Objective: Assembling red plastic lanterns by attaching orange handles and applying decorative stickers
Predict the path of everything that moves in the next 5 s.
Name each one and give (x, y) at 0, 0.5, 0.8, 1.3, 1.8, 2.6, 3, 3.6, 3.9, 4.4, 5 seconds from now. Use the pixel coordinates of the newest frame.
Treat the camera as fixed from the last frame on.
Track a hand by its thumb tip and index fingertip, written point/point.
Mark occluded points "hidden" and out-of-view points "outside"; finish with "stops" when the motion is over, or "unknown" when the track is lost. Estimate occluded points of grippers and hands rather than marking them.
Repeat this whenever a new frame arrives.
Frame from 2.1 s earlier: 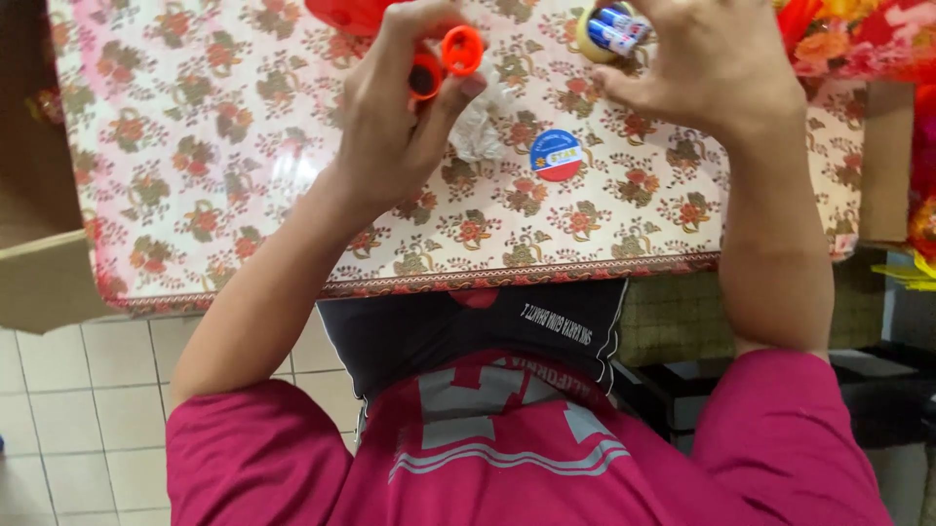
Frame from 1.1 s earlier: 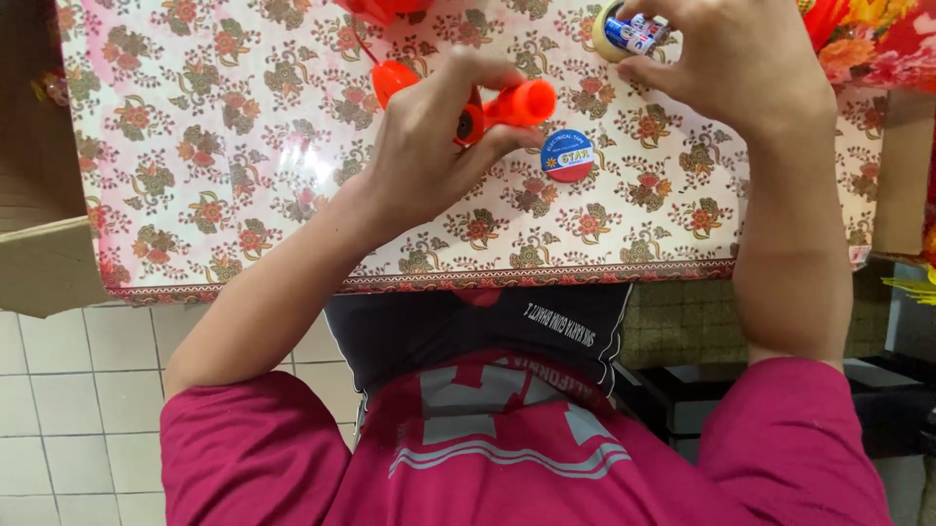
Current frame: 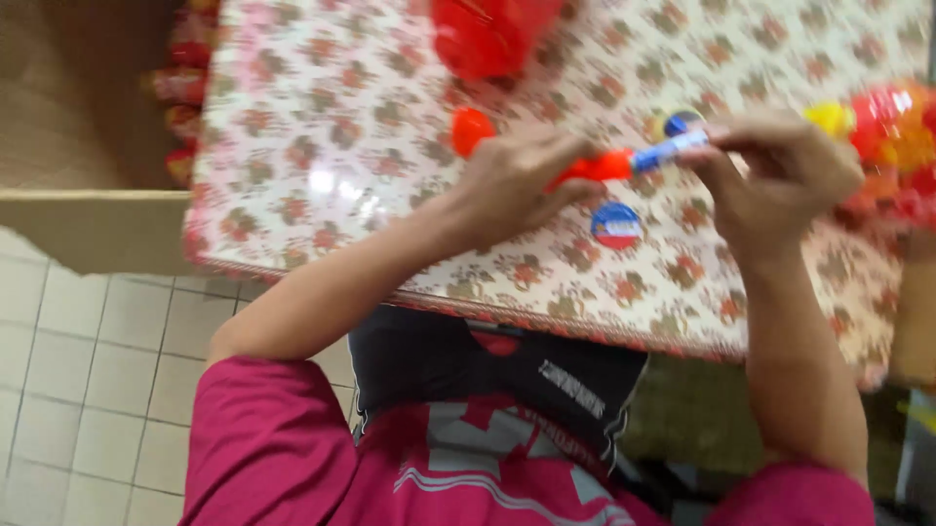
orange handle tube: (585, 169) (579, 172) (582, 181) (570, 140) (572, 172) (588, 172) (585, 180) (618, 168) (676, 145) (621, 162) (617, 171)
orange handle screw tip: hidden hidden hidden hidden hidden hidden hidden (575, 185) (544, 135) (564, 151) (571, 163)
blue and white battery: (670, 150) (666, 154) (638, 178) hidden hidden hidden hidden hidden hidden hidden hidden
blue and white battery: (679, 126) (679, 126) (679, 126) (679, 126) (694, 118) (693, 147) (631, 170) (646, 155) (697, 109) (597, 148) hidden
red plastic lantern: (494, 26) (494, 26) (494, 26) (494, 26) (494, 26) (494, 26) (494, 26) (494, 26) outside outside outside
left hand: (600, 187)/(589, 165) (600, 193)/(596, 161) (602, 201)/(599, 169) (583, 156)/(589, 128) (597, 189)/(592, 154) (600, 194)/(628, 141) (605, 203)/(627, 149) (589, 189)/(613, 142) (581, 152)/(559, 112) (592, 174)/(583, 135) (585, 177)/(590, 148)
right hand: (681, 156)/(712, 132) (690, 154)/(710, 140) (623, 187)/(644, 174) (661, 174)/(689, 106) (704, 102)/(711, 85) (711, 146)/(731, 140) (617, 191)/(634, 167) (615, 179)/(632, 149) (693, 142)/(681, 117) (610, 167)/(610, 135) (604, 171)/(600, 155)

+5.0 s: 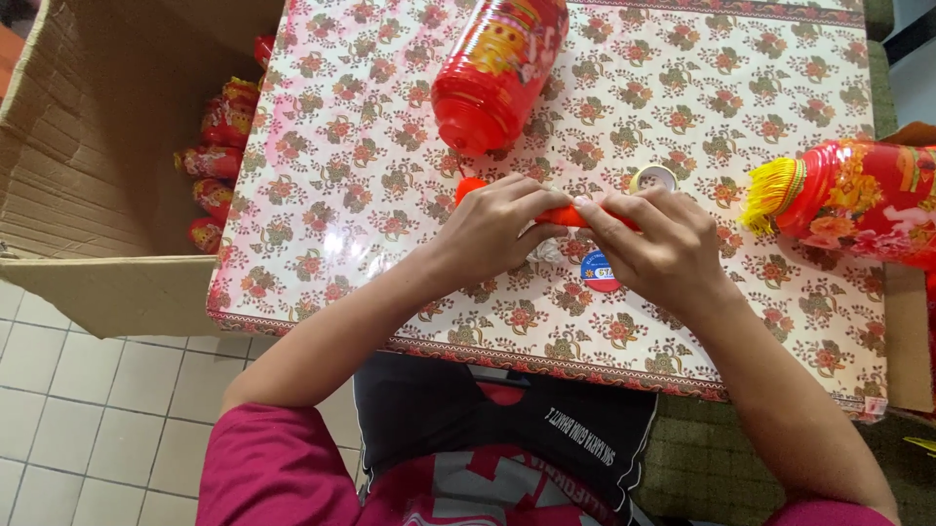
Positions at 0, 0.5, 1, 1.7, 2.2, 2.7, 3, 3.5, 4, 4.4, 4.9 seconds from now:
orange handle tube: (597, 219) (593, 221) (594, 213) (602, 222) (596, 231) (598, 227) (594, 213) (603, 242) (598, 241) (597, 239) (595, 228)
left hand: (569, 226)/(571, 201) (568, 228)/(571, 207) (564, 222)/(568, 191) (566, 218)/(565, 196) (570, 230)/(570, 196) (570, 231)/(571, 198) (568, 221)/(564, 194) (572, 242)/(578, 219) (573, 243)/(581, 224) (573, 248)/(579, 229) (577, 232)/(578, 202)
right hand: (586, 220)/(580, 206) (581, 228)/(578, 216) (589, 222)/(589, 196) (581, 229)/(582, 202) (592, 218)/(578, 237) (600, 209)/(609, 257) (586, 226)/(592, 206) (596, 220)/(594, 258) (586, 221)/(566, 246) (586, 223)/(558, 231) (589, 213)/(582, 255)

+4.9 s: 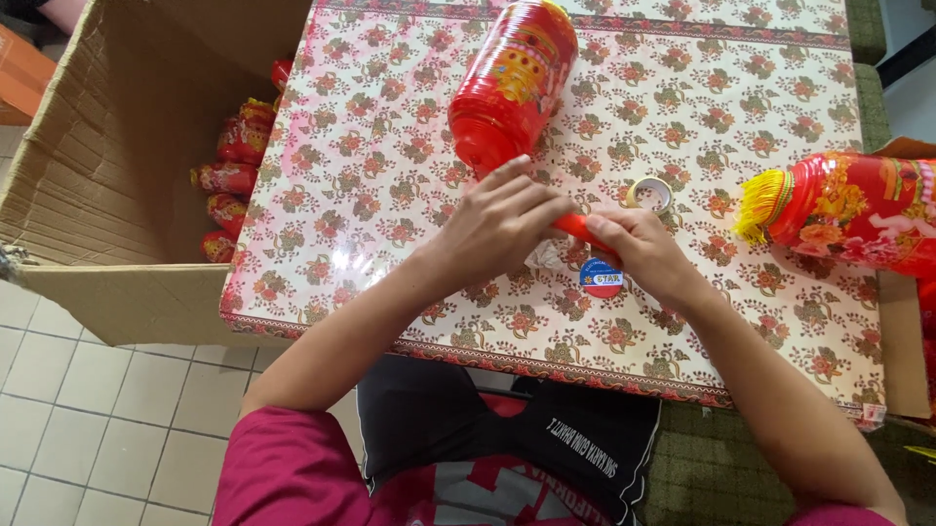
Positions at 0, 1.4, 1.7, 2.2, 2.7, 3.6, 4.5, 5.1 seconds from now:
orange handle tube: (591, 234) (596, 232) (593, 231) (593, 227) (579, 219) (558, 217) (570, 239) (567, 222)
blue and white battery: hidden hidden hidden hidden (541, 212) (579, 205) (608, 222) (649, 193)
left hand: (573, 237)/(574, 209) (560, 212)/(555, 209) (568, 221)/(566, 200) (570, 222)/(565, 207) (547, 189)/(530, 214) (577, 232)/(559, 221) (590, 254)/(577, 236) (578, 236)/(561, 231)
right hand: (585, 219)/(579, 260) (573, 243)/(582, 205) (574, 233)/(583, 214) (573, 235)/(583, 203) (581, 230)/(583, 206) (583, 231)/(594, 202) (627, 209)/(625, 208) (647, 189)/(663, 193)

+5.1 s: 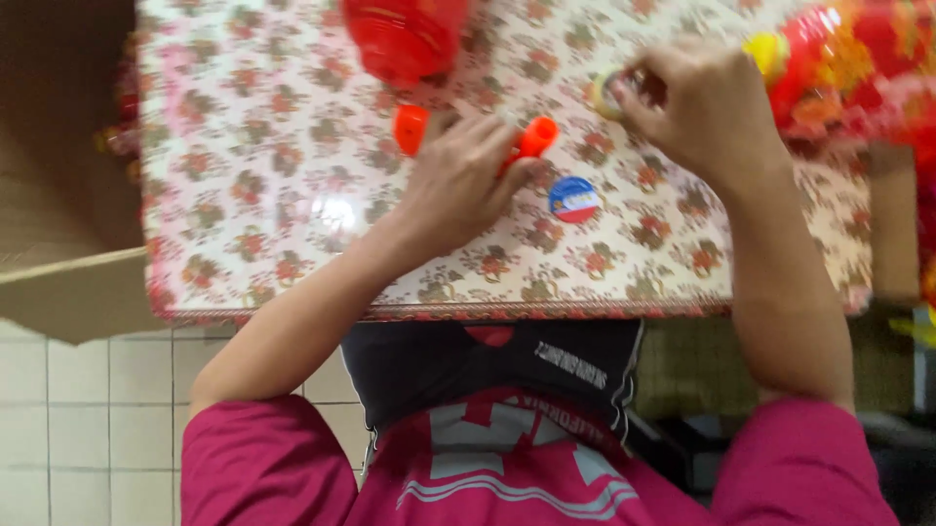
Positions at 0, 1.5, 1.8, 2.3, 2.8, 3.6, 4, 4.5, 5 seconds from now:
orange handle tube: (526, 145) (562, 90) (449, 23) (483, 5) (598, 135) (562, 125) (566, 125) (562, 133) (566, 138)
orange handle screw tip: hidden (471, 143) hidden hidden hidden (488, 131) (489, 135) stops
blue and white battery: hidden (652, 46) (656, 68) (626, 89) hidden hidden hidden hidden (624, 91)
left hand: (541, 162)/(522, 156) (511, 125)/(505, 110) (432, 71)/(463, 77) (447, 84)/(474, 88) (531, 158)/(536, 142) (523, 148)/(514, 105) (528, 148)/(520, 110) (525, 157)/(520, 121) (521, 155)/(516, 125)
right hand: (618, 85)/(637, 88) (688, 11)/(654, 31) (651, 60)/(639, 56) (619, 127)/(619, 77) (576, 161)/(551, 110) (563, 140)/(560, 98) (575, 124)/(560, 102) (578, 129)/(558, 116) (580, 138)/(561, 130)

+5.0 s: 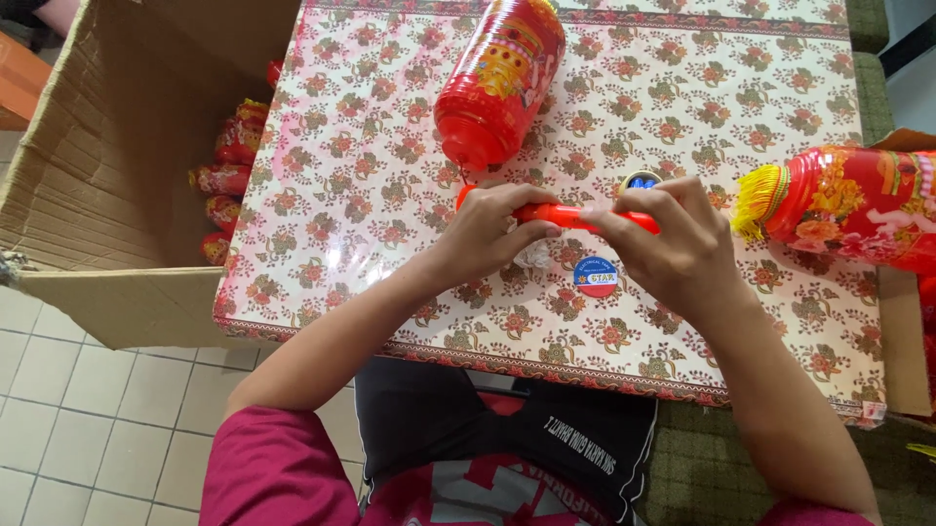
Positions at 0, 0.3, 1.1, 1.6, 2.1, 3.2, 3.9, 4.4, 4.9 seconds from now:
orange handle tube: (597, 219) (589, 227) (585, 233) (583, 227) (586, 227) (587, 219) (563, 220) (502, 266) (477, 289)
orange handle screw tip: (532, 212) (535, 216) (538, 226) (535, 222) (537, 223) (536, 213) (507, 202) (466, 231) (427, 261)
red plastic lantern: (500, 80) (500, 80) (500, 80) (500, 80) (500, 80) (500, 80) (500, 80) (483, 117) (471, 142)
crumpled white tissue: (532, 256) (532, 256) (532, 256) (532, 256) (532, 256) (532, 256) (532, 256) (532, 256) (516, 243)
left hand: (558, 228)/(556, 205) (559, 236)/(559, 207) (564, 244)/(567, 213) (561, 238)/(561, 209) (561, 236)/(560, 207) (556, 228)/(554, 202) (532, 229)/(526, 198) unknown
right hand: (608, 221)/(593, 212) (596, 233)/(594, 218) (587, 231)/(586, 219) (590, 231)/(586, 209) (606, 220)/(592, 203) (592, 227)/(589, 204) (574, 240)/(577, 208) (512, 326)/(512, 286) (513, 278)/(500, 246)

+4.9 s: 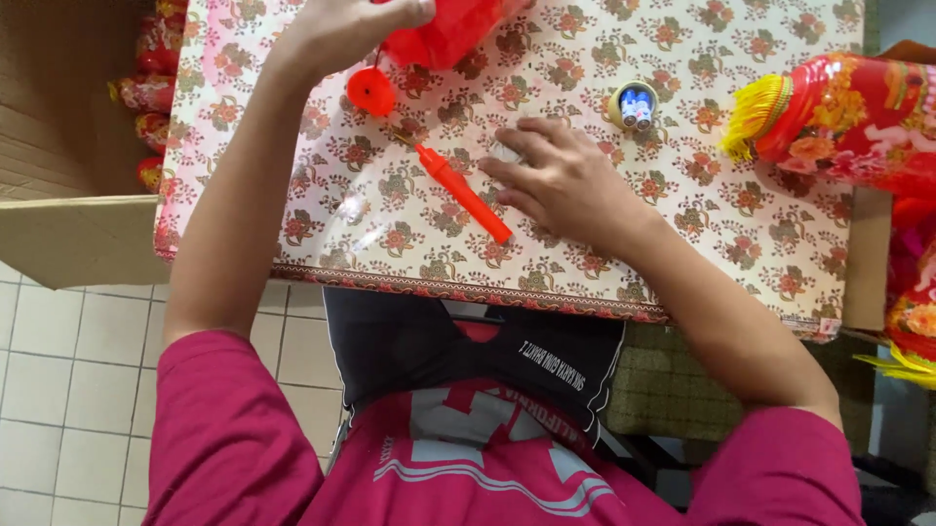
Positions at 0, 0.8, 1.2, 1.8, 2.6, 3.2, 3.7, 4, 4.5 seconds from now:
red plastic lantern: (453, 22) (502, 62) (501, 66) (505, 62) (483, 46) (492, 38) (513, 51) (526, 51) (538, 43)
round orange lantern cap: (371, 92) hidden hidden hidden hidden (373, 130) hidden hidden hidden
crumpled white tissue: (506, 153) (498, 43) (495, 6) outside (480, 7) outside outside hidden hidden
left hand: (433, 7)/outside (475, 132)/(468, 13) (472, 145)/(463, 15) (479, 139)/(464, 20) (459, 52)/(452, 15) (442, 22)/(449, 23) (479, 82)/(461, 21) (496, 137)/(472, 25) (503, 138)/outside
right hand: (496, 200)/(482, 164) (524, 26)/outside (510, 14)/outside (518, 9)/outside (521, 18)/outside (514, 27)/outside (541, 8)/(561, 31) (492, 64)/(502, 40) (472, 87)/(478, 35)

